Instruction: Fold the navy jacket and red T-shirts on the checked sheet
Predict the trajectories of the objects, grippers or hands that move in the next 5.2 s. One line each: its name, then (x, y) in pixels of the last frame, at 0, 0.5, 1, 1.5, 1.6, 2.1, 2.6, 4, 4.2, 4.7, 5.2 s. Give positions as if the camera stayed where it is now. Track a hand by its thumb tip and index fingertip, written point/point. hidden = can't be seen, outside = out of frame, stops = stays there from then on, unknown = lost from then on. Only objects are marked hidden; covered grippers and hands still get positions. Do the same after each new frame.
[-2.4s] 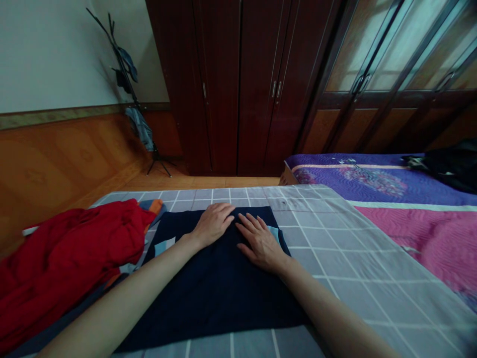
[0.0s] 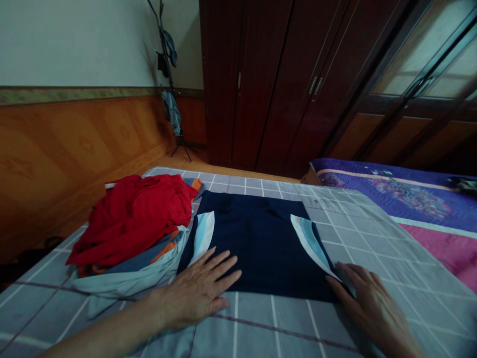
navy jacket: (253, 244) (250, 243) (229, 240) (223, 227) (223, 228) (227, 233) (228, 234) (224, 234) (224, 234) (222, 236) (223, 243)
left hand: (223, 305)/(243, 272) (209, 263)/(220, 247) (188, 223)/(193, 220) (190, 229)/(193, 219) (190, 228)/(193, 219) (207, 203)/(207, 193) (215, 207)/(210, 199) (202, 201)/(209, 192) (204, 203)/(212, 193) (212, 201)/(214, 188) (241, 219)/(243, 202)
right hand: (329, 281)/(333, 265) (316, 259)/(316, 265) (255, 215)/(257, 208) (197, 251)/(191, 248) (196, 253)/(188, 248) (197, 270)/(190, 259) (196, 271)/(191, 265) (193, 273)/(188, 272) (191, 275)/(187, 274) (184, 283)/(186, 279) (177, 299)/(182, 300)

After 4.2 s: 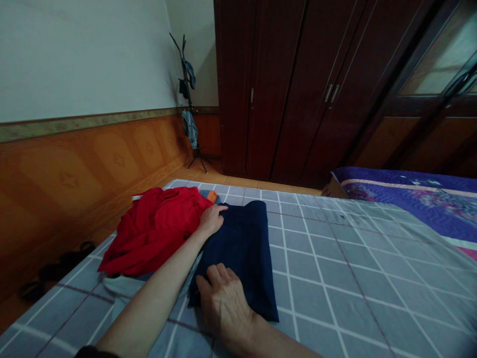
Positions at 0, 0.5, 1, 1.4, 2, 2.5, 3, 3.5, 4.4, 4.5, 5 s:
navy jacket: (239, 251) (237, 253) (239, 261) (239, 263) (238, 265) (239, 256) (238, 256) (237, 258) (239, 256) (242, 260) (259, 289)
left hand: (219, 215)/(227, 206) (227, 214)/(229, 201) (257, 235)/(259, 216) (268, 248)/(267, 221) (268, 247)/(268, 223) (202, 288)/(208, 279) (192, 293)/(199, 286) (193, 293)/(198, 297) (194, 297)/(200, 302) (202, 307)/(207, 315) outside
right hand: (206, 294)/(202, 292) (199, 301)/(201, 298) (192, 320)/(197, 321) (199, 332)/(204, 326) outside/(247, 302) (276, 320)/(261, 315) (276, 313)/(269, 307) (281, 307)/(281, 319) (294, 307)/(291, 326) (307, 303)/(303, 321) (335, 352)/(317, 336)

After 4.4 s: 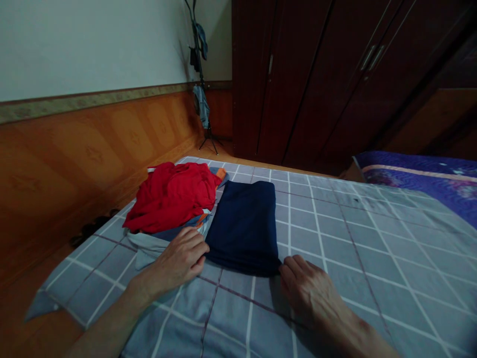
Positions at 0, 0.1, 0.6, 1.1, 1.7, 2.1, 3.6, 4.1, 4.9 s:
navy jacket: (244, 226) (247, 229) (261, 253) (264, 263) (263, 261) (264, 263) (265, 258) (262, 257) (259, 258)
left hand: (202, 254)/(208, 258) (210, 262)/(213, 268) (265, 331)/(261, 323) (271, 270)/(272, 253) (227, 204)/(227, 206) (246, 223)/(250, 208) (237, 206)/(235, 203) (235, 202)/(236, 201) (264, 207)/(264, 205)
right hand: (293, 271)/(287, 286) (305, 269)/(300, 283) (327, 308)/(311, 295) (303, 305)/(290, 299) (304, 303)/(290, 296) (305, 305)/(292, 298) (253, 333)/(252, 326) (273, 316)/(264, 304) (317, 306)/(305, 284)

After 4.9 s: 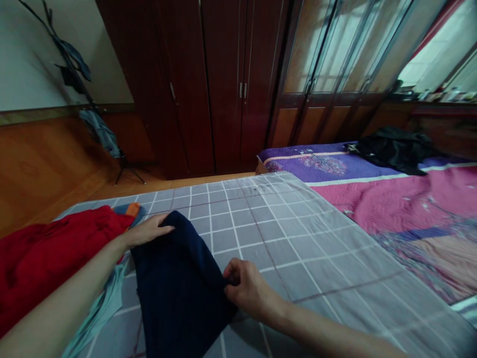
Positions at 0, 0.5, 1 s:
navy jacket: (179, 283) (188, 276) (280, 226)
left hand: (178, 228)/(183, 224) (182, 218)/(181, 216) (260, 178)/(254, 179)
right hand: (232, 293)/(222, 280) (235, 275)/(235, 277) (325, 232)/(324, 238)

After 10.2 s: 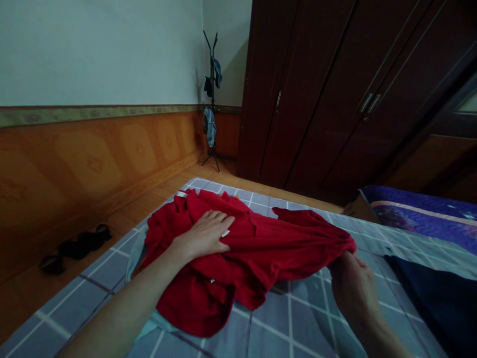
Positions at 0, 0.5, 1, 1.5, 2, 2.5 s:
red T-shirt: hidden (292, 248) (288, 246) (285, 244) (289, 255) (301, 259)
left hand: (231, 247)/(237, 221) (226, 237)/(235, 221) unknown

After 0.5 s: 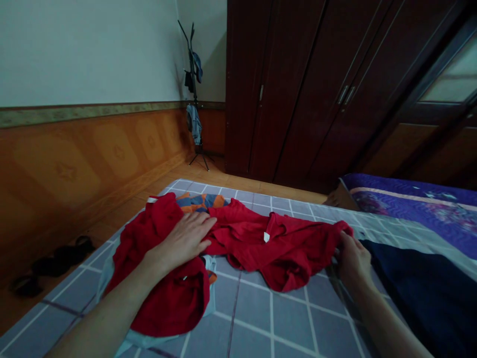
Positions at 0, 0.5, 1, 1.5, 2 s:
red T-shirt: (272, 244) (269, 242) (267, 240) (267, 252) (272, 258)

